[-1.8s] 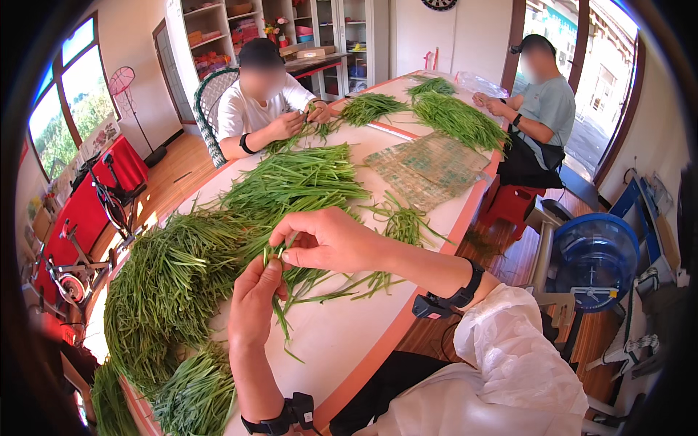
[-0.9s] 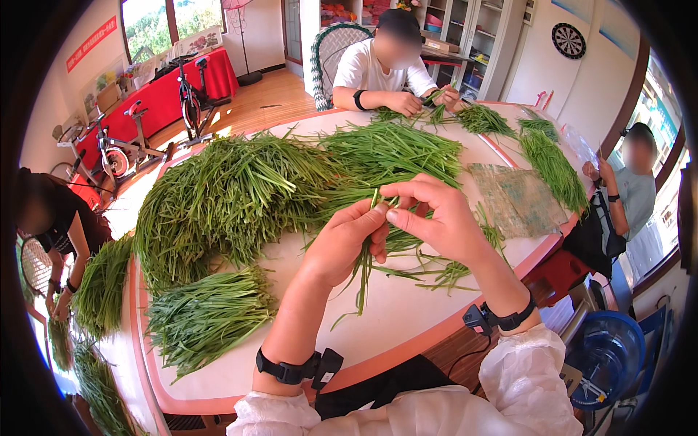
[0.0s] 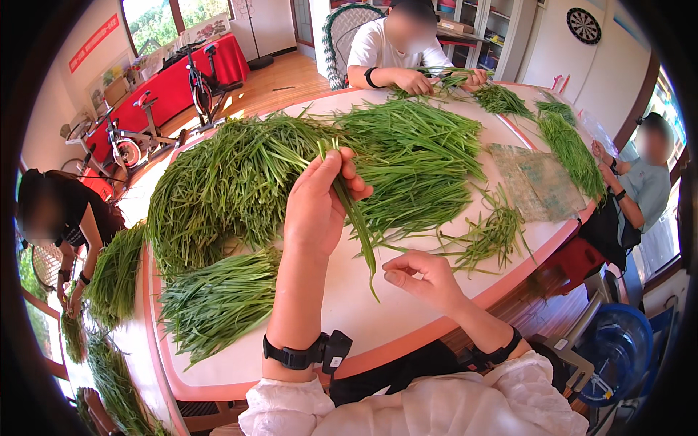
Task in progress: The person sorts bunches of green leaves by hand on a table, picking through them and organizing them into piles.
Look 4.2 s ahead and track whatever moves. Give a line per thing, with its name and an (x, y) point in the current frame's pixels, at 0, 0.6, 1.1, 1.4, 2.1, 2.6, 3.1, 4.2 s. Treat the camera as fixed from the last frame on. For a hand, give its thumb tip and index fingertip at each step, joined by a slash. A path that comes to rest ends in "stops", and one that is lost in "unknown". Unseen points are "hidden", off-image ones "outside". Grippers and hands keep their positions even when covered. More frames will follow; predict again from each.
small bunch of green chives: (347, 198) (337, 201) (354, 200) (375, 214) (337, 204) stops
left hand: (333, 151)/(349, 156) (318, 149)/(334, 151) (352, 159)/(366, 166) (369, 165)/(382, 174) (317, 150)/(336, 152) stops
right hand: (389, 272)/(390, 264) (382, 274)/(381, 269) (431, 248)/(431, 245) (472, 227)/(467, 227) (501, 234)/(499, 229) (439, 212)/(436, 203) (457, 236)/(457, 232) (460, 203)/(459, 196)

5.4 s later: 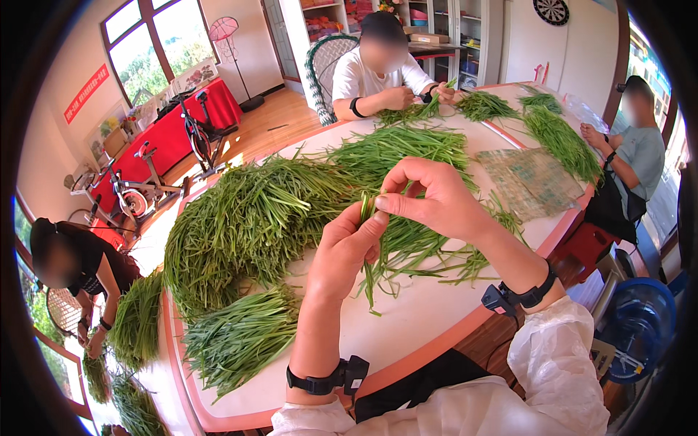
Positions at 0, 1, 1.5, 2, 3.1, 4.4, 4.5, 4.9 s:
small bunch of green chives: (370, 242) (338, 236) (341, 237) (349, 240) (362, 248) (332, 242) (334, 242) (341, 238)
left hand: (383, 211)/(388, 214) (334, 195)/(344, 191) (336, 197)/(344, 192) (343, 199)/(354, 192) (361, 206)/(374, 202) (321, 196)/(332, 191) (322, 196)/(333, 190) (329, 197)/(340, 191)
right hand: (383, 200)/(391, 196) (394, 244)/(381, 255) (384, 259)/(385, 248) (397, 252)/(381, 260) (395, 231)/(383, 244) (435, 244)/(427, 256) (449, 251)/(444, 257) (441, 248)/(440, 243)

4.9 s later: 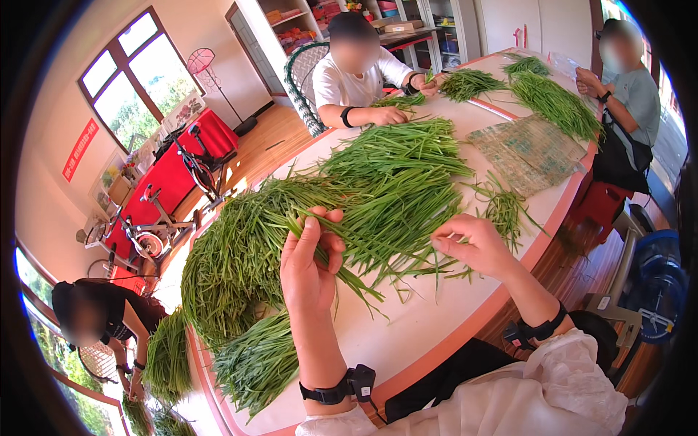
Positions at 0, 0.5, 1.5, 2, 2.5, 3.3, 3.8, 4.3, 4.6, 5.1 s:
small bunch of green chives: (327, 258) (333, 259) (304, 264) (312, 260) (317, 258) (319, 267) (322, 264) (328, 267) (333, 270) (339, 265)
left hand: (307, 220)/(318, 213) (314, 220)/(325, 212) (284, 226)/(292, 217) (293, 225)/(303, 214) (296, 225)/(308, 210) (302, 224)/(317, 208) (305, 223)/(319, 209) (315, 225)/(327, 210) (322, 223)/(335, 209) (334, 225)/(349, 214)
right hand: (435, 247)/(435, 241) (386, 266)/(388, 260) (442, 244)/(441, 242) (488, 255)/(483, 253) (466, 218)/(459, 213) (460, 205)/(453, 200) (461, 226)/(461, 222) (518, 209)/(508, 206) (507, 219)/(483, 200) (433, 237)/(419, 238)

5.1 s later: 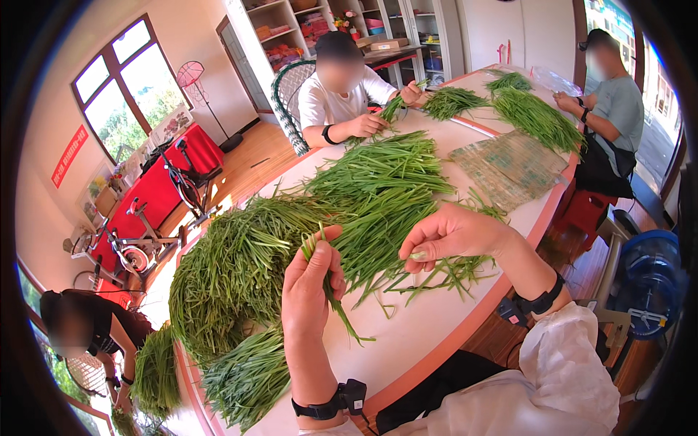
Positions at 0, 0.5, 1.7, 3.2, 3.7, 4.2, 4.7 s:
small bunch of green chives: (327, 281) (344, 278) (297, 289) (305, 288) stops
left hand: (322, 243)/(336, 232) (344, 243)/(355, 231) (274, 241)/(293, 234) (286, 240)/(305, 233) (295, 242)/(311, 236) stops
right hand: (417, 253)/(403, 255) (359, 238)/(351, 237) (445, 233)/(440, 230) (452, 254)/(449, 252) (452, 250)/(446, 246) (467, 247)/(461, 244) (446, 240)/(442, 235)

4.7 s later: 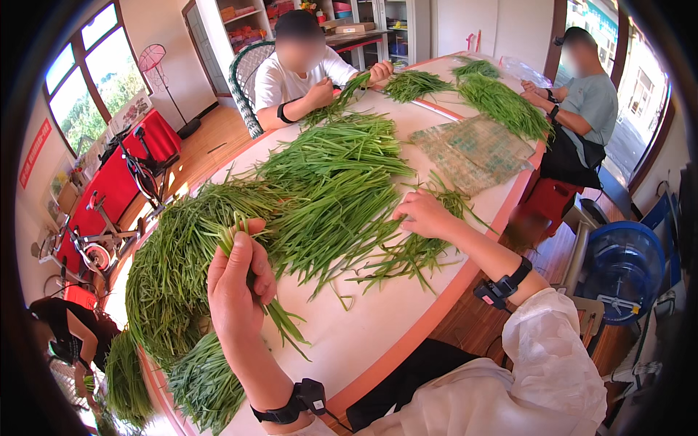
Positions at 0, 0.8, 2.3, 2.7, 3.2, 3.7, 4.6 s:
small bunch of green chives: (255, 286) (291, 282) (294, 283) (298, 282) (296, 281) (304, 283) (270, 270)
single green chive stalk: (382, 242) (376, 241) (319, 267) (322, 268) (318, 261) (331, 266) (316, 248)
left hand: (237, 232)/(256, 222) (294, 240)/(302, 228) (317, 243)/(315, 233) (318, 243)/(319, 242) (314, 244)/(316, 245) (314, 241)/(319, 240) (256, 226)/(267, 220)
right hand: (405, 225)/(401, 220) (387, 202)/(389, 202) (320, 227)/(322, 223) (331, 233)/(339, 229) (389, 228)/(386, 234) (376, 255)/(369, 242) (371, 271)/(366, 281)

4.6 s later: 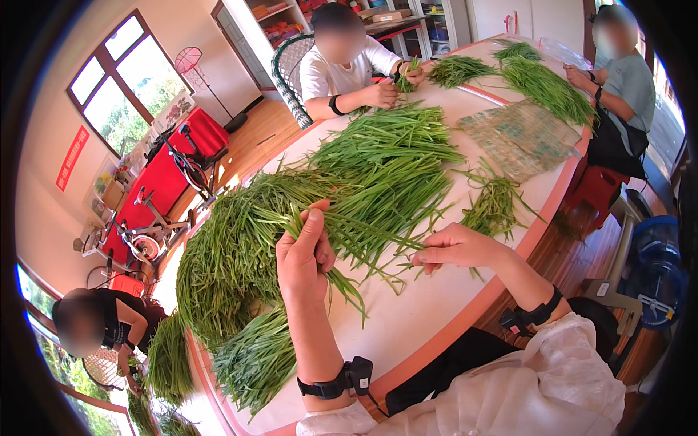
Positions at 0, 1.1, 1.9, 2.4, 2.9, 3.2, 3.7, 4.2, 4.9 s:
small bunch of green chives: (325, 253) (362, 253) (369, 259) (354, 260) (364, 259) (367, 263) (367, 260) (367, 258) (373, 259)
left hand: (313, 211)/(323, 205) (367, 215)/(366, 221) (389, 228)/(390, 222) (358, 212)/(367, 211) (364, 215)/(374, 212) (365, 216)/(378, 211) (367, 214)/(375, 212) (371, 216)/(377, 213) (377, 222)/(383, 215)
right hand: (422, 256)/(417, 265) (393, 244)/(387, 241) (412, 221)/(407, 221) (471, 186)/(472, 177) (388, 257)/(382, 257) (393, 253)/(387, 256) (402, 242)/(393, 223) (391, 254)/(388, 249) (402, 243)/(389, 252)

